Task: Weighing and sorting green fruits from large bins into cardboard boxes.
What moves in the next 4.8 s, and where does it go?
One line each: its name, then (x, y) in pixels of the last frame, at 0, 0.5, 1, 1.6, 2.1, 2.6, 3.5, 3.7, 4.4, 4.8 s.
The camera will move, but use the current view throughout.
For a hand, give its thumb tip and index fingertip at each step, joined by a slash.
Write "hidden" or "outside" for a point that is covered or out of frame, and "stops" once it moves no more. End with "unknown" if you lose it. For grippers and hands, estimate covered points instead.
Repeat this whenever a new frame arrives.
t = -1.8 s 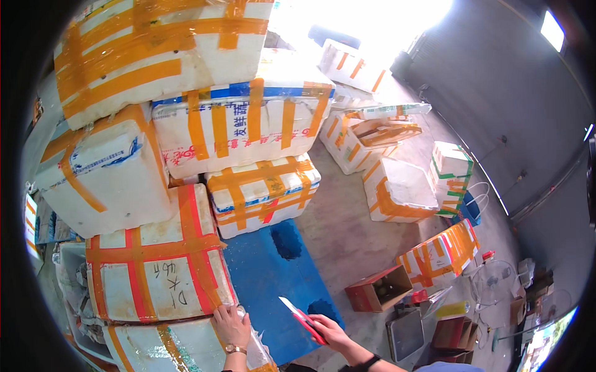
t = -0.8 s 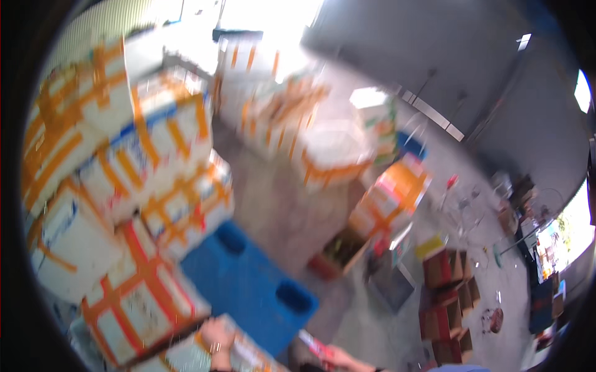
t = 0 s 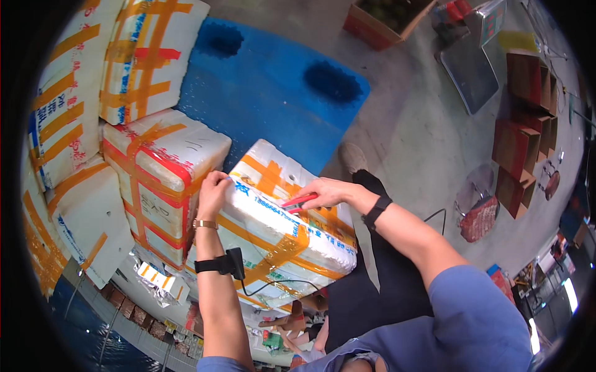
red utility knife: (298, 201) (327, 220) (356, 237) (345, 251) (301, 275) (299, 295) (249, 320) (275, 311) (279, 292) (272, 294)
left hand: (227, 182)/(226, 181) (314, 222)/(309, 213) (309, 224)/(302, 216) (346, 243)/(333, 236) (350, 251)/(341, 239) (295, 298)/(295, 291) (289, 287)/(295, 279) (287, 284)/(297, 270) (284, 287)/(295, 272) (286, 293)/(295, 277)
right hand: (305, 210)/(295, 199) (339, 231)/(336, 221) (361, 250)/(360, 243) (343, 262)/(345, 254) (299, 283)/(299, 275) (305, 303)/(306, 298) (244, 322)/(242, 319) (268, 310)/(269, 310) (277, 293)/(277, 289) (266, 295)/(268, 292)

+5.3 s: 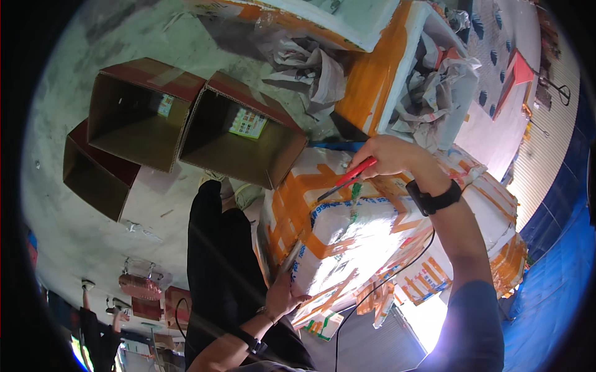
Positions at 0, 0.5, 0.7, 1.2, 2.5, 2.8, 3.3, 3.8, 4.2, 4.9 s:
red utility knife: (350, 177) (296, 218) (303, 207) (348, 165) (413, 194) (407, 229) (389, 229) (387, 252) (400, 229) (397, 220)
white foam lid with orange tape: (354, 251) (353, 250) (357, 245) (355, 253) (377, 257) (350, 242) (341, 245) (324, 258) (325, 259) (331, 265)
left hand: (310, 298)/(292, 273) (312, 297)/(294, 275) (314, 298)/(293, 274) (314, 291)/(292, 264) (369, 284)/(360, 253) (340, 227)/(338, 188) (326, 231)/(315, 193) (404, 201)/(397, 182) (395, 201)/(384, 187) (403, 211)/(396, 202)
right hand: (364, 181)/(349, 172) (290, 197)/(288, 196) (310, 186)/(300, 185) (370, 163)/(357, 155) (424, 203)/(419, 197) (407, 229)/(407, 231) (387, 231)/(379, 229) (385, 256)/(389, 250) (399, 237)/(399, 232) (395, 227)/(396, 224)

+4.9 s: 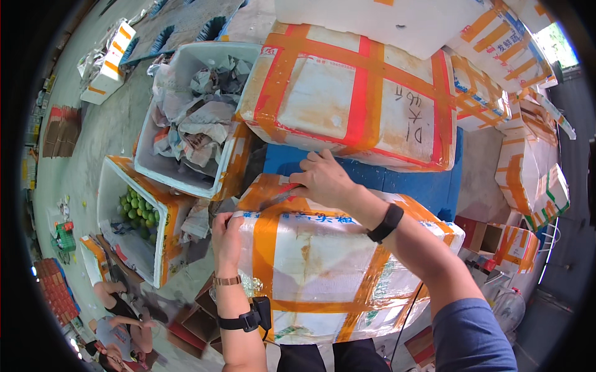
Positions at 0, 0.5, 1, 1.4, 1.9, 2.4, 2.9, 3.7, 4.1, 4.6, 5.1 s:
red utility knife: (282, 193) (392, 191) (433, 183) (458, 186) (518, 353) hidden (527, 310) (541, 244) (480, 282) (408, 234) (423, 269)
white foam lid with orange tape: (335, 274) (357, 272) (415, 264) (447, 316) outside (524, 319) (545, 302) (566, 219) (557, 212) hidden hidden
newspaper sheet: (350, 257) (350, 257) (350, 257) (350, 257) (350, 257) (350, 257) (350, 257) (350, 257) (350, 257) (343, 251) (353, 271)
left hand: (235, 219)/(234, 219) (234, 238)/(232, 239) (274, 297)/(242, 258) (272, 297)/(243, 266) (294, 288)/(265, 250) (529, 295)/(536, 251) (583, 230)/(583, 204) (418, 361)/(400, 356) (408, 356)/(388, 352) (328, 188)/(281, 186) (408, 248)/(403, 244)
right hand: (296, 193)/(300, 183) (397, 191)/(397, 184) (441, 184)/(442, 176) (461, 188)/(466, 186) (514, 337)/(500, 341) outside/(507, 368) (524, 312)/(525, 303) (536, 239)/(534, 242) (473, 278)/(471, 279) (398, 233)/(402, 220) (413, 263)/(411, 260)

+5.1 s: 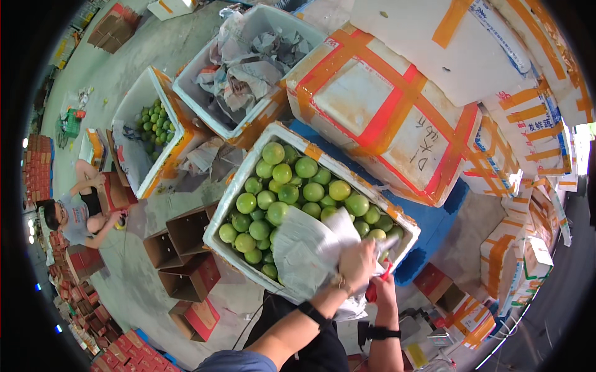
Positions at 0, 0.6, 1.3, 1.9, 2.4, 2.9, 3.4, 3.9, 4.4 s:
red utility knife: (377, 282) (335, 314) (296, 329) (415, 317) (422, 245) (417, 160) (405, 99) stops
newspaper sheet: (317, 256) (304, 306) (296, 350) (239, 230) (218, 91) (230, 100) stops
round yellow fruit: (339, 190) (339, 190) (339, 190) (339, 190) (339, 190) (339, 190) (339, 190) (308, 221) (317, 214)
left hand: (373, 255)/(369, 250) (270, 278)/(248, 260) (289, 353)/(295, 341) (212, 210)/(239, 205) (236, 107)/(223, 93) (236, 223)/(219, 206) (327, 212)/(333, 190) (295, 207)/(311, 207) (333, 203)/(326, 177)
right hand: (371, 275)/(371, 271) (322, 315)/(324, 309) (289, 336)/(281, 333) (416, 302)/(412, 300) unknown

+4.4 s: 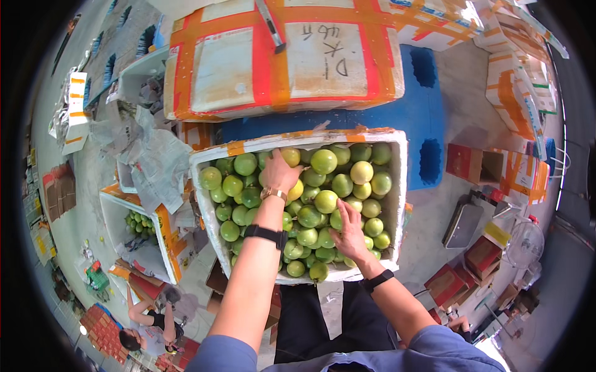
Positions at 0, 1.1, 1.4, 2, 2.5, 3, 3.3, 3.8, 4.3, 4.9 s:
round yellow fruit: (294, 191) (289, 279) (310, 305) (275, 293) (272, 269) (279, 282) (283, 290) (290, 302) (313, 307) (200, 291)
round yellow-green fruit: (290, 156) (319, 237) (342, 272) (370, 273) (335, 242) hidden hidden hidden (308, 284) hidden
yellow-green fruit with stem: (319, 272) (319, 272) (319, 271) (286, 246) (281, 245) stops
left hand: (300, 170)/(275, 153) (283, 269)/(292, 265) (323, 285)/(312, 264) (273, 254)/(292, 257) (269, 257)/(265, 251) (267, 235)/(260, 212) (267, 241)/(261, 221) (294, 290)/(288, 283) (311, 285)/(306, 269) (187, 279)/(190, 268)
right hand: (334, 232)/(341, 200) (315, 238)/(323, 223) (345, 263)/(344, 259) (366, 267)/(369, 261) (329, 240)/(329, 223) (276, 215)/(269, 197) (316, 214)/(315, 189) (366, 264)/(372, 257) (316, 288)/(317, 279) (260, 218)/(255, 204)

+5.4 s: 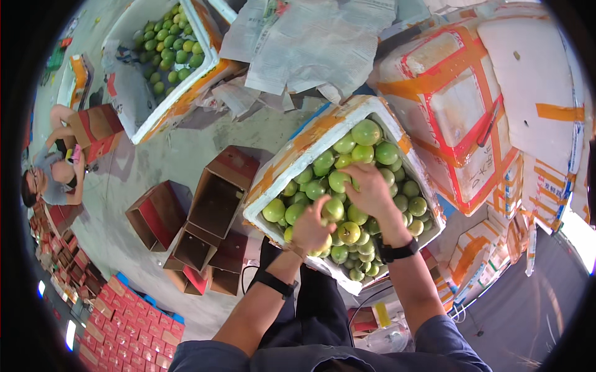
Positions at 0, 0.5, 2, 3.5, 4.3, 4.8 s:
round yellow fruit: (319, 245) (289, 254) (303, 294) (199, 219) (106, 182) hidden
left hand: (334, 226)/(327, 195) (287, 235)/(264, 216) (305, 282)/(308, 283) (190, 214)/(198, 214) (203, 229)/(204, 231) (293, 267)/(287, 260)
right hand: (345, 186)/(345, 172) (323, 209)/(321, 195) (364, 229)/(367, 218) (318, 215)/(318, 215) (314, 221)/(309, 214) (392, 268)/(398, 262)

